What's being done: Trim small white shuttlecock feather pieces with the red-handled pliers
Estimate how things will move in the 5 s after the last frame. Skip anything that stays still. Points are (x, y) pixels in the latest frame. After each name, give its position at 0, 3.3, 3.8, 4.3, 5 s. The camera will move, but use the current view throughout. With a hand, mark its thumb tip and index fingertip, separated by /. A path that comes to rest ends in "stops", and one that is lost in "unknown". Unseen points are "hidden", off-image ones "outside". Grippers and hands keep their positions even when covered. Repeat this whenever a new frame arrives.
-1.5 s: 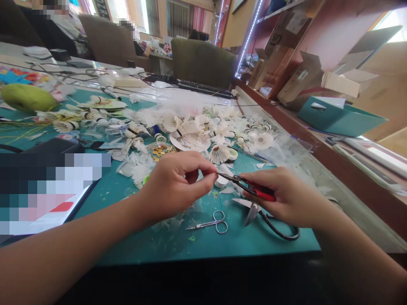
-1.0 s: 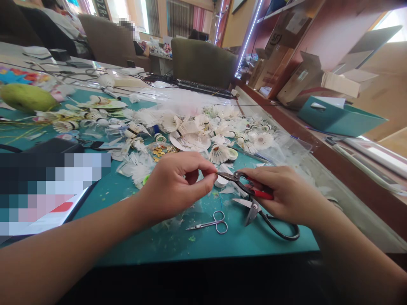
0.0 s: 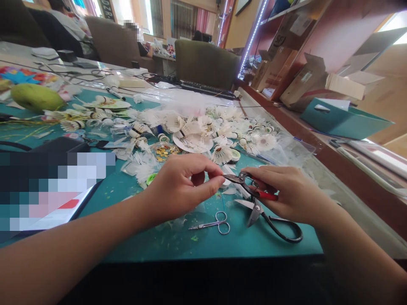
red-handled pliers: (256, 189) hidden (254, 156) (258, 160) (257, 161)
left hand: (220, 179)/(223, 183) (278, 231)/(265, 231) (193, 203)/(217, 202) (126, 253)/(139, 242) (137, 276)/(161, 261)

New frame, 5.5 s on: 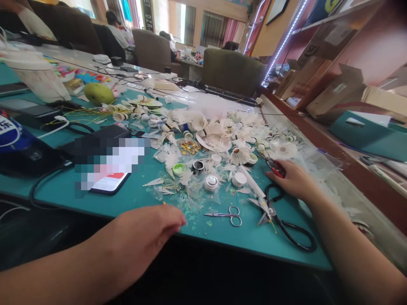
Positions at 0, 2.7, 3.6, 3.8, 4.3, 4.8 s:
right hand: (266, 171)/(270, 163) (202, 236)/(213, 250) (200, 238)/(211, 248) (204, 230)/(212, 243) (213, 220)/(214, 227) (266, 168)/(261, 171)

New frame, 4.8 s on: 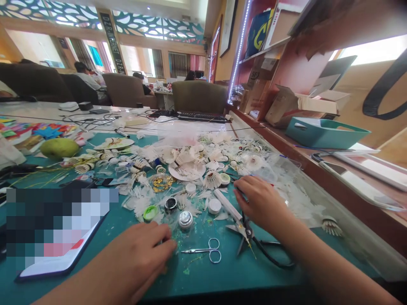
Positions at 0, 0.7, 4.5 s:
right hand: (237, 191)/(235, 193) (247, 186)/(248, 178) (287, 181)/(295, 176)

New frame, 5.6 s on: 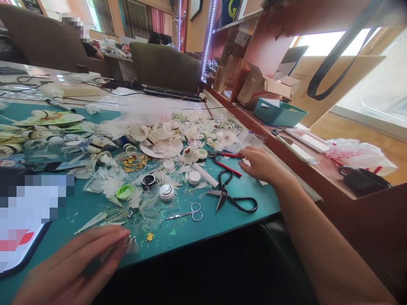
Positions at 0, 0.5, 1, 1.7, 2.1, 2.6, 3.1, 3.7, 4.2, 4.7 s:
large black scissors: (230, 197) (228, 196) (246, 187) (205, 234) (206, 226) (205, 226) (208, 237) (206, 239) (202, 244) (205, 218)
bunch of white feathers: hidden hidden hidden (171, 265) (175, 254) (169, 251) (145, 230) (144, 231) (151, 233) (160, 236)
right hand: (239, 165)/(237, 158) (240, 200)/(218, 183) (246, 194)/(229, 173) (176, 278)/(170, 219) (181, 277)/(173, 220) (173, 262)/(172, 216) (183, 251)/(176, 266) (175, 258)/(176, 282) (166, 279)/(176, 284) (174, 236)/(178, 232)

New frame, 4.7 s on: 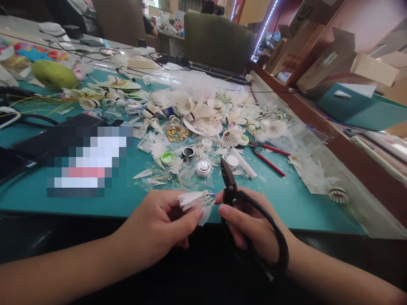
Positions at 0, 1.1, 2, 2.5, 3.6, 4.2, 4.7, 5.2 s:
large black scissors: (240, 203) (263, 189) (239, 215) (241, 204) (237, 208) (231, 205) stops
bunch of white feathers: (197, 204) (188, 205) (208, 225) (212, 212) (212, 206) (141, 124) hidden hidden
white feather shuttlecock: (231, 136) (231, 136) (231, 136) (231, 136) (231, 136) (231, 136) (233, 135) (233, 112)
left hand: (202, 210)/(192, 229) (200, 213)/(193, 232) (215, 238)/(202, 258) (211, 228)/(198, 253) (209, 215)/(211, 230) (149, 125)/(145, 118) (235, 135)/(234, 124) (244, 113)/(235, 106)
right hand: (214, 208)/(213, 206) (264, 193)/(263, 193) (211, 237)/(217, 227) (213, 206)/(216, 212) (209, 219)/(219, 227) (214, 219)/(211, 213) (217, 220)/(215, 216) (218, 224)/(215, 215)

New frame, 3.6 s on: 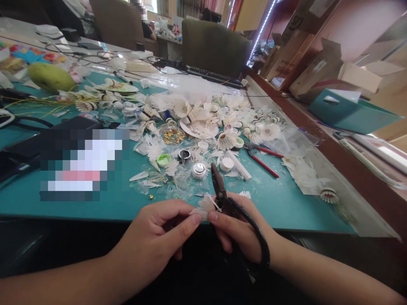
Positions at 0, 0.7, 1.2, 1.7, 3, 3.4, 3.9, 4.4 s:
large black scissors: (230, 208) (225, 206) (224, 205) (223, 204) (229, 205) (227, 208) (229, 213) (234, 242)
bunch of white feathers: (205, 207) (137, 127) hidden hidden hidden hidden hidden hidden
white feather shuttlecock: (226, 140) (226, 140) (229, 137) (228, 115) (208, 129) hidden hidden hidden
left hand: (203, 215)/(205, 230) (144, 128)/(141, 121) (229, 137)/(229, 127) (237, 116)/(229, 109) (211, 130)/(201, 123) (192, 123)/(187, 98) (207, 116)/(205, 134) (224, 172)/(219, 181)
right hand: (202, 220)/(213, 228) (208, 220)/(206, 214) (211, 221)/(209, 217) (211, 224)/(208, 216) (211, 226)/(211, 218) (210, 226)/(206, 217) (212, 233)/(209, 225) (220, 257)/(216, 251)

